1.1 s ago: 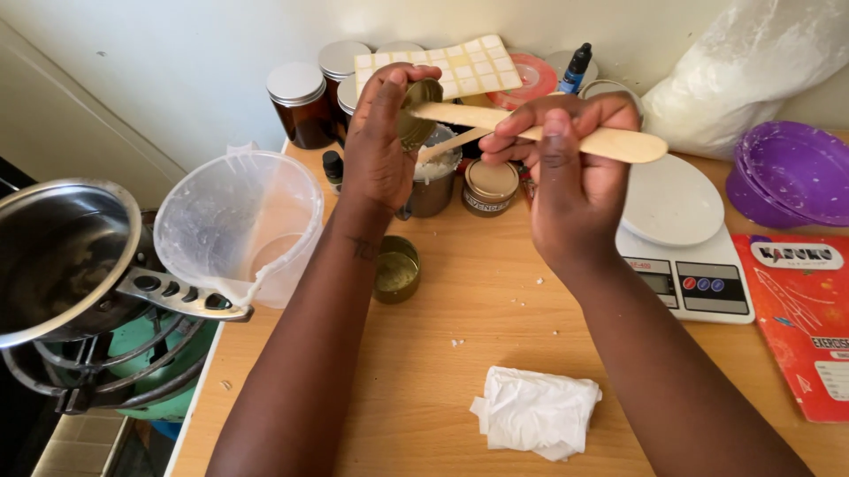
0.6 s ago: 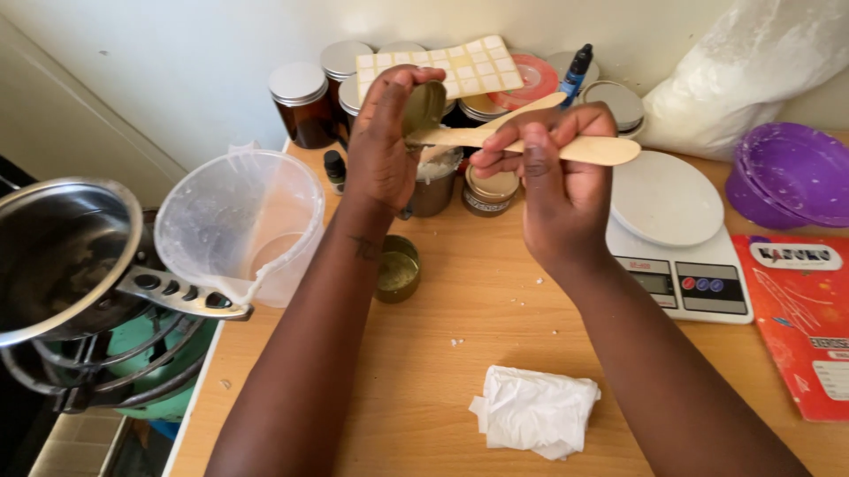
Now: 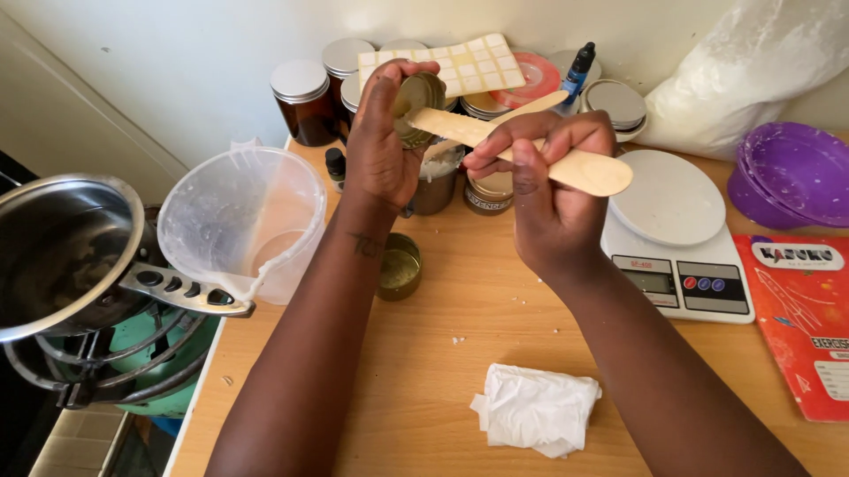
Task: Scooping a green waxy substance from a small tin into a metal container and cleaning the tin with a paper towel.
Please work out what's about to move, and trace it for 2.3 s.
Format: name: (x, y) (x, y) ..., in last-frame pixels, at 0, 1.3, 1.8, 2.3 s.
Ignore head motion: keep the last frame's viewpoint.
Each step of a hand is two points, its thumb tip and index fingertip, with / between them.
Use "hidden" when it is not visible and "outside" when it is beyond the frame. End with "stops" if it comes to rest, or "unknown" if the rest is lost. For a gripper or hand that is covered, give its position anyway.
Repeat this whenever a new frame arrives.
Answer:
wide wooden spatula: (515, 147) (528, 129) (512, 135) (505, 152)
left hand: (394, 70)/(410, 73) (410, 80)/(426, 84) (414, 82)/(428, 84) (426, 90)/(440, 92)
right hand: (526, 146)/(550, 155) (538, 109)/(555, 123) (569, 101)/(555, 109) (492, 152)/(518, 155)

